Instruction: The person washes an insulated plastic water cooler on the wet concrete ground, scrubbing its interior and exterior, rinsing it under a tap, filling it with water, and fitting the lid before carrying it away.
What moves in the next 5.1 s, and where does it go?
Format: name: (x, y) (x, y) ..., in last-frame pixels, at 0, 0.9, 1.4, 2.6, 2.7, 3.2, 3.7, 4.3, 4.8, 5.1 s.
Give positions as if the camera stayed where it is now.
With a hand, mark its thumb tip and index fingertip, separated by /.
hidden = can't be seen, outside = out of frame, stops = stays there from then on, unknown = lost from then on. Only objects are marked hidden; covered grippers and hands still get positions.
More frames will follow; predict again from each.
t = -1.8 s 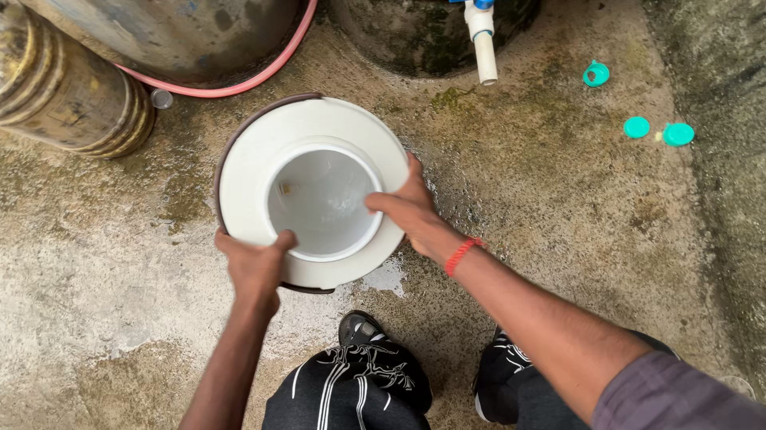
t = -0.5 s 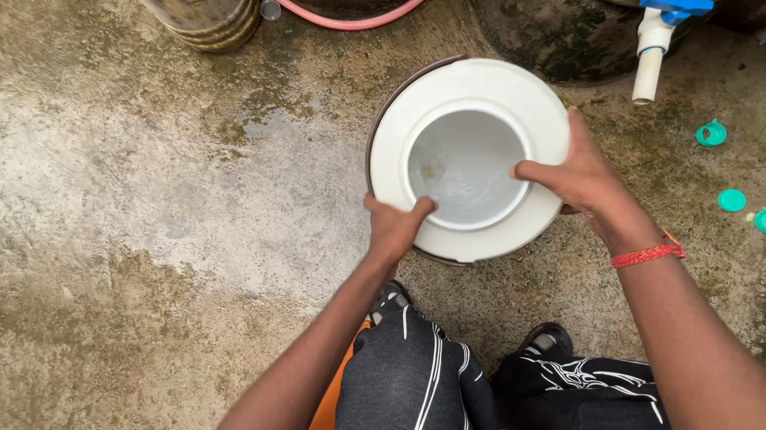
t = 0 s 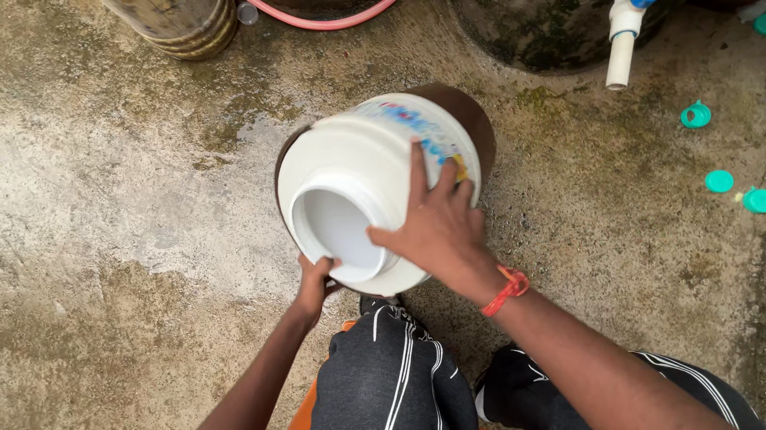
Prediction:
white and brown insulated water cooler: (383, 189) (490, 138) (383, 178) (370, 176) (364, 183) (408, 153) (518, 206) (493, 176) (488, 221) (485, 212)
left hand: (339, 259)/(320, 243) (448, 166)/(385, 149) (329, 253)/(315, 238) (304, 258)/(278, 213) (306, 272)/(281, 231) (356, 180)/(330, 115) (479, 241)/(527, 201) (442, 190)/(478, 115) (442, 356)/(451, 263) (445, 331)/(439, 234)
right hand: (373, 237)/(424, 139) (517, 155)/(566, 89) (372, 211)/(350, 160) (321, 249)/(305, 206) (306, 250)/(292, 215) (426, 149)/(408, 106) (524, 268)/(587, 208) (490, 184)/(539, 117) (478, 338)/(508, 256) (465, 301)/(498, 218)

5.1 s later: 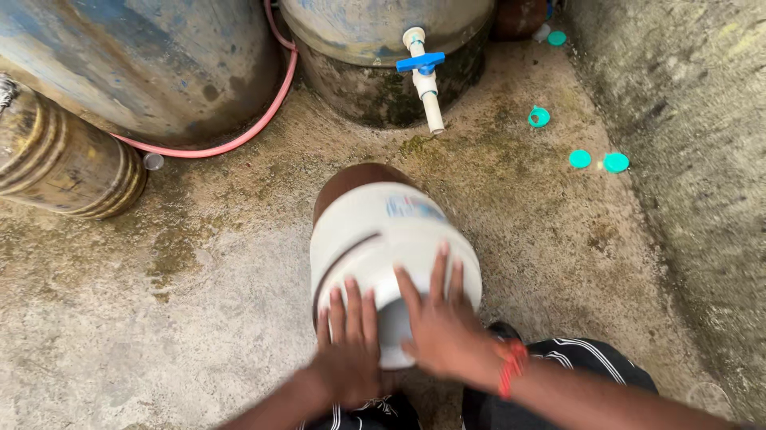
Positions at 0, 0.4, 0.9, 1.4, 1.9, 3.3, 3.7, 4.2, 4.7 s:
white and brown insulated water cooler: (391, 257) (366, 226) (394, 270) (366, 213) (396, 275) (289, 271) (349, 237) (348, 240) (233, 306)
left hand: (397, 378)/(363, 290) (360, 265)/(320, 191) (418, 405)/(382, 325) (356, 249)/(321, 173) (426, 415)/(398, 360) (230, 254)/(197, 241) (366, 202)/(325, 166) (369, 206)/(323, 173) (162, 338)/(142, 361)
right hand: (402, 342)/(401, 259) (350, 236)/(357, 171) (427, 385)/(419, 296) (351, 224)/(361, 154) (429, 418)/(430, 323) (307, 255)/(291, 223) (387, 224)/(422, 177) (386, 215)/(394, 177) (166, 317)/(158, 288)

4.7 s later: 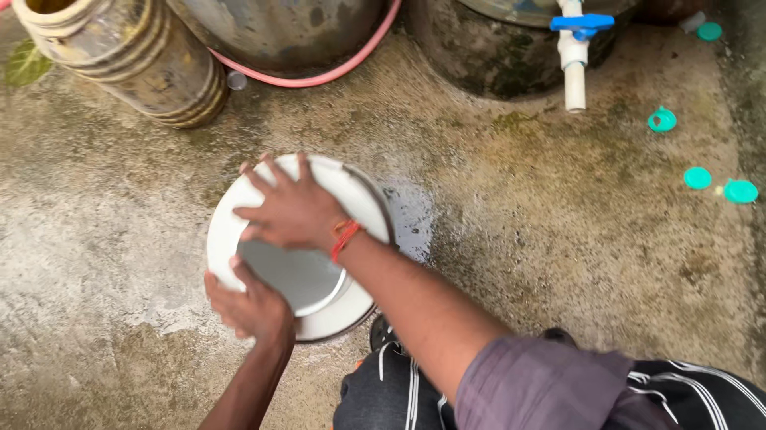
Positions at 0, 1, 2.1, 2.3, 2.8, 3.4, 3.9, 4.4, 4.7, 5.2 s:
white and brown insulated water cooler: (302, 245) (473, 208) (295, 250) (323, 226) (475, 204) (381, 201) (368, 259) (379, 172) (397, 235) (377, 190)
left hand: (233, 260)/(207, 276) (562, 183)/(546, 128) (218, 278)/(197, 279) (260, 208)/(227, 203) (558, 171)/(530, 119) (355, 156)/(316, 142) (328, 296)/(279, 287) (348, 121)/(311, 114) (369, 223)/(323, 198) (345, 152)/(309, 139)
right hand: (243, 240)/(237, 209) (569, 210)/(577, 200) (238, 250)/(229, 225) (301, 201)/(301, 175) (545, 209)/(575, 186) (392, 177)/(401, 141) (381, 272)/(360, 236) (388, 148)/(394, 102) (425, 227)/(426, 182) (398, 168)/(401, 123)

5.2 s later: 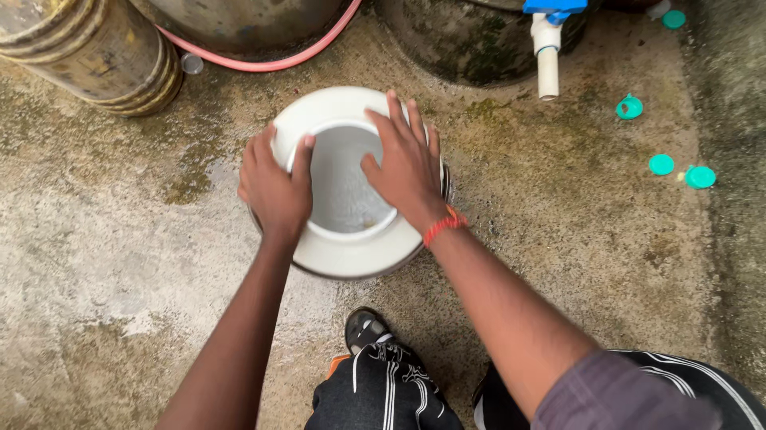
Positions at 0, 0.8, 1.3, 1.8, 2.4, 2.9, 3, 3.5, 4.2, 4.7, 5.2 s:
white and brown insulated water cooler: (347, 183) (370, 174) (416, 188) (435, 189) (440, 195) (445, 196) (448, 196) (452, 195) (464, 199) (475, 207) (471, 205)
left hand: (312, 143)/(272, 129) (224, 227)/(246, 234) (306, 197)/(305, 208) (356, 184)/(317, 196) (360, 184)/(316, 197) (359, 174)/(314, 178) (364, 174)/(319, 178) (378, 176)/(325, 179) (398, 181)/(340, 182) (416, 188)/(358, 184) (408, 183)/(353, 178)
right hand: (369, 159)/(371, 111) (365, 230)/(383, 212) (472, 241)/(467, 210) (492, 156)/(554, 138) (475, 169)/(513, 113) (507, 168)/(545, 124) (506, 169)/(550, 125) (509, 171)/(556, 132) (527, 178)/(564, 147) (539, 187)/(570, 164) (568, 164)/(592, 173)

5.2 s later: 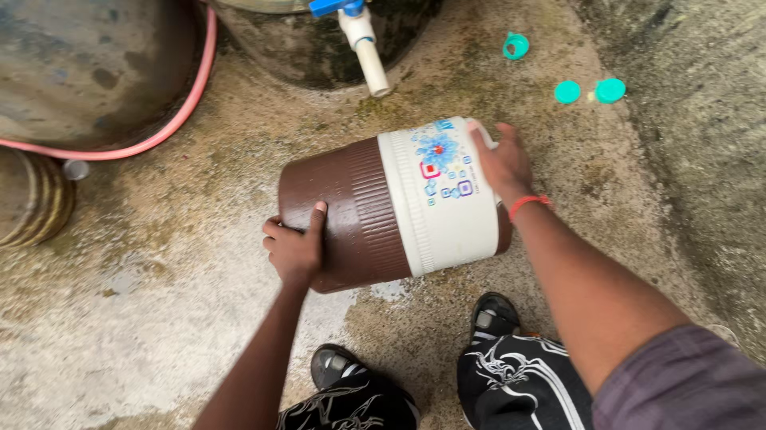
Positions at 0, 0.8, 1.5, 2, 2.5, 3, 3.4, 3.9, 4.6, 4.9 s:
white and brown insulated water cooler: (393, 205) (350, 213) (259, 244) (261, 251) (257, 253) (260, 240) (280, 230) (310, 208) (319, 215) (315, 196)
left hand: (321, 209)/(271, 221) (239, 199)/(254, 214) (149, 248)/(157, 269) (152, 256)/(159, 280) (149, 255)/(154, 286) (152, 225)/(138, 263) (176, 203)/(165, 243) (289, 202)/(196, 143) (343, 210)/(288, 163) (359, 163)/(285, 124)
right hand: (468, 130)/(501, 127) (425, 146)/(428, 155) (333, 184)/(341, 187) (322, 203)/(349, 157) (312, 274)/(290, 208) (345, 279)/(314, 193) (367, 264)/(349, 181) (407, 248)/(404, 169) (343, 172)/(348, 136) (330, 145)/(328, 115)

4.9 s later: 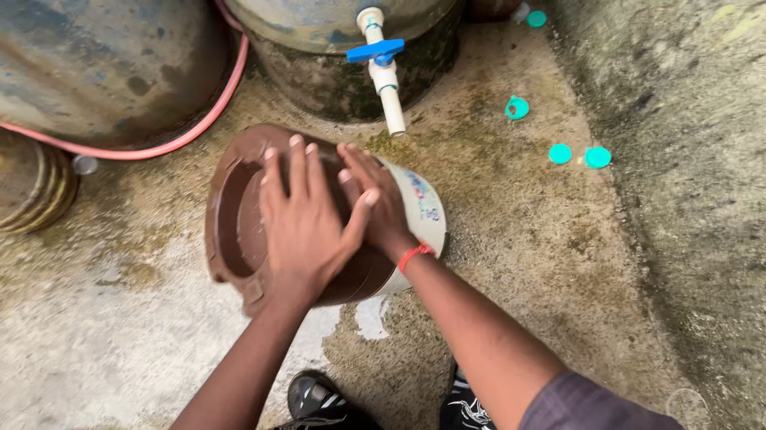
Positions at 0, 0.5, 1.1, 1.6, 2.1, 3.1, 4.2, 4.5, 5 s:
white and brown insulated water cooler: (323, 219) (329, 225) (328, 255) (328, 208) (332, 275) (331, 272) (337, 262) (324, 240) (294, 295)
left hand: (371, 193)/(308, 149) (403, 210)/(336, 154) (407, 272)/(354, 221) (394, 177)/(343, 133) (421, 310)/(375, 252) (390, 313)/(331, 263) (413, 280)/(357, 227) (224, 198)/(225, 204) (196, 287)/(205, 292)
right hand: (343, 173)/(344, 146) (364, 186)/(362, 155) (382, 235)/(377, 195) (371, 159)/(367, 135) (397, 262)/(394, 216) (382, 268)/(379, 221) (405, 243)/(399, 202) (340, 212)/(345, 175) (256, 322)/(256, 283)

